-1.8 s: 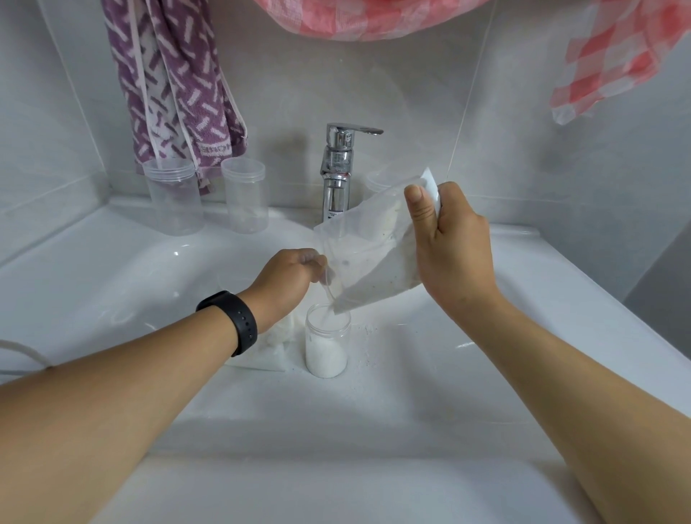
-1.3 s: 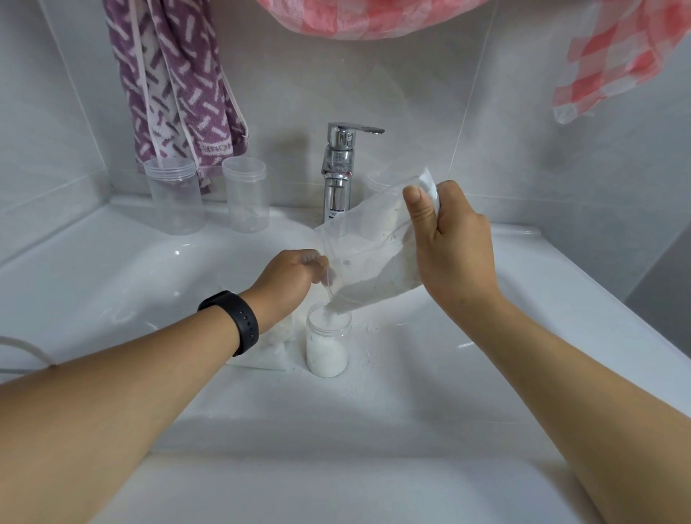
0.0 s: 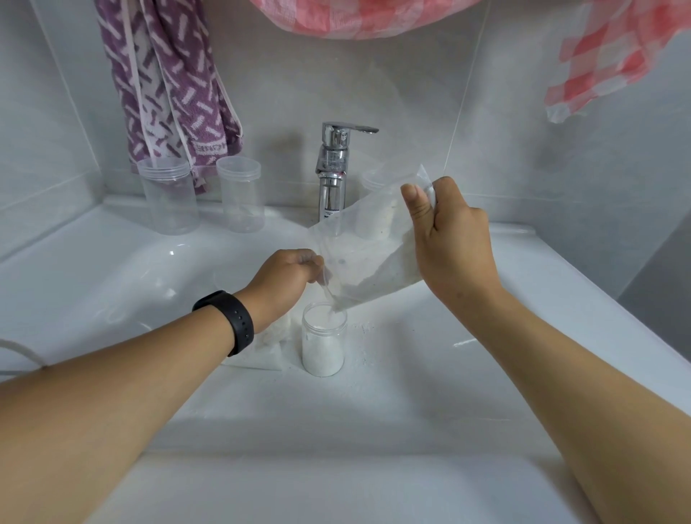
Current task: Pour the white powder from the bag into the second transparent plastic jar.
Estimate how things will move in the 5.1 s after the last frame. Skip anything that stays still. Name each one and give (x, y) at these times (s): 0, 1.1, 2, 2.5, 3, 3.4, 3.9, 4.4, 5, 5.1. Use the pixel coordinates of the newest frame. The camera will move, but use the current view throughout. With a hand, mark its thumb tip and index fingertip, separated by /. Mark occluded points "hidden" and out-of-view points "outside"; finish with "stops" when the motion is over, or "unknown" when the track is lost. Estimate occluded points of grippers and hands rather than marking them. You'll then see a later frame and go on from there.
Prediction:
right hand: (414, 184)/(435, 215) (406, 185)/(431, 217) (404, 182)/(422, 216) (405, 182)/(419, 215) (401, 184)/(417, 215) (400, 183)/(414, 210) (396, 186)/(413, 210) stops

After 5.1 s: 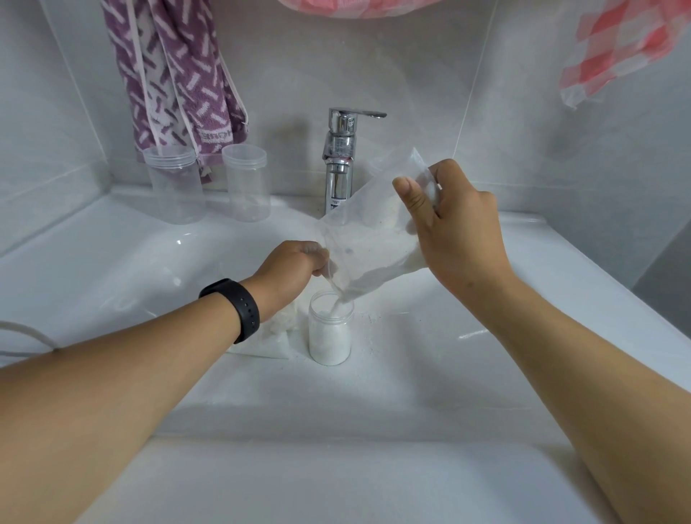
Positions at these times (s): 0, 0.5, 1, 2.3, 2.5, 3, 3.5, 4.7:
clear plastic powder bag: (375, 229) (372, 233) (371, 249) (370, 242) (371, 244) (368, 236) (369, 234) (369, 229)
left hand: (323, 251)/(324, 276) (322, 255)/(325, 270) (327, 254)/(330, 267) (311, 255)/(318, 263) (312, 258)/(322, 262) (309, 258)/(320, 264) (310, 261)/(321, 267) (309, 265)/(323, 271)
right hand: (401, 172)/(420, 193) (410, 178)/(420, 205) (403, 192)/(412, 218) (406, 242)/(418, 257) (413, 238)/(434, 259) (418, 225)/(432, 251) (423, 219)/(431, 248) (434, 215)/(415, 216)

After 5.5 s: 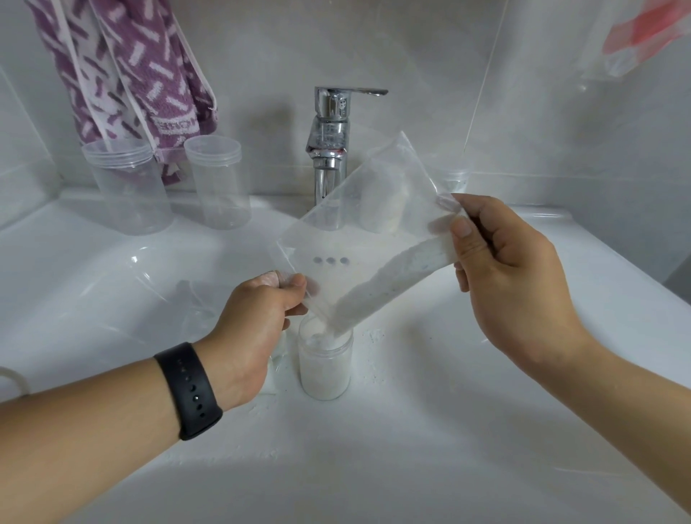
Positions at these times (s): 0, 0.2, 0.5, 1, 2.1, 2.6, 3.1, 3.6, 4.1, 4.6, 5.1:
clear plastic powder bag: (368, 237) (366, 235) (366, 234) (365, 232) (361, 230) (361, 228) (359, 230) stops
right hand: (457, 220)/(431, 211) (458, 218)/(435, 209) (460, 213)/(438, 198) (465, 214)/(438, 191) (459, 212)/(450, 188) (464, 214)/(452, 187) (464, 211)/(459, 192) (468, 214)/(462, 193) (466, 216)/(462, 198) (460, 211)/(466, 199) (463, 215)/(469, 198)

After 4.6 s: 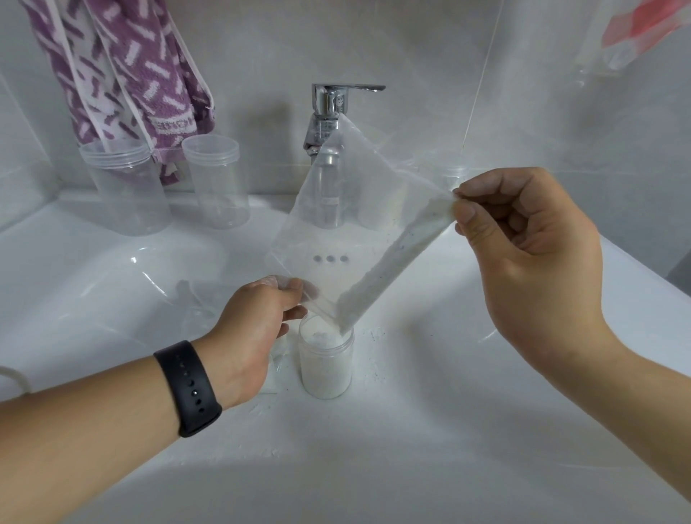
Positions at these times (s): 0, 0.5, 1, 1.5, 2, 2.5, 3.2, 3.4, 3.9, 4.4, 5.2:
clear plastic powder bag: (355, 224) (353, 227) (352, 225) (354, 223) (355, 227) (360, 224) (362, 216) (358, 223) (363, 213) (360, 198) (401, 276)
left hand: (297, 288)/(318, 294) (296, 288)/(317, 291) (294, 288)/(315, 293) (294, 289)/(314, 289) (300, 286)/(314, 287) (303, 287)/(318, 286) (303, 284)/(320, 290) (301, 286)/(317, 290) (298, 274)/(313, 277) (306, 255)/(315, 258) (360, 282)/(335, 238)
right hand: (460, 206)/(465, 193) (462, 210)/(468, 192) (458, 207)/(471, 193) (467, 200)/(481, 189) (474, 204)/(490, 167) (480, 203)/(500, 163) (486, 204)/(499, 161) (479, 203)/(480, 170) (491, 203)/(485, 169) (408, 274)/(430, 138) (425, 236)/(398, 245)

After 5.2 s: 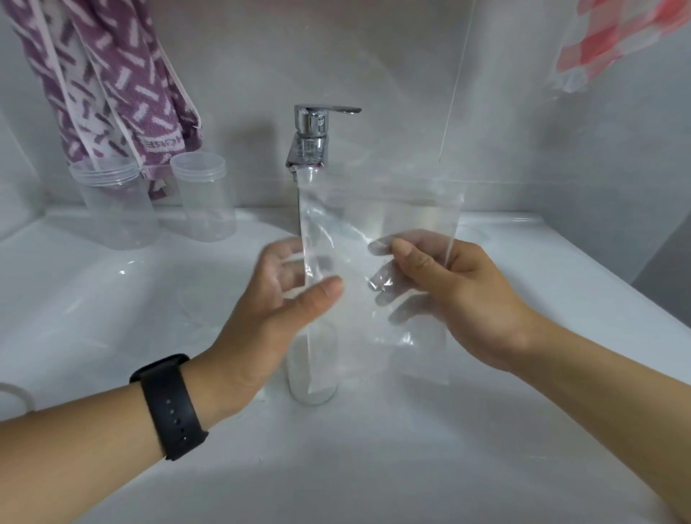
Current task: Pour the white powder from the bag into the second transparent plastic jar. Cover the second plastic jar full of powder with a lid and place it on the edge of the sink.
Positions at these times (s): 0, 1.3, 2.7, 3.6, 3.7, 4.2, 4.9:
clear plastic powder bag: (378, 283) (361, 322) outside outside outside outside hidden
left hand: (339, 290)/(317, 249) (308, 279)/(341, 303) outside outside outside outside unknown
right hand: (399, 247)/(375, 255) (417, 256)/(395, 287) outside outside outside outside unknown

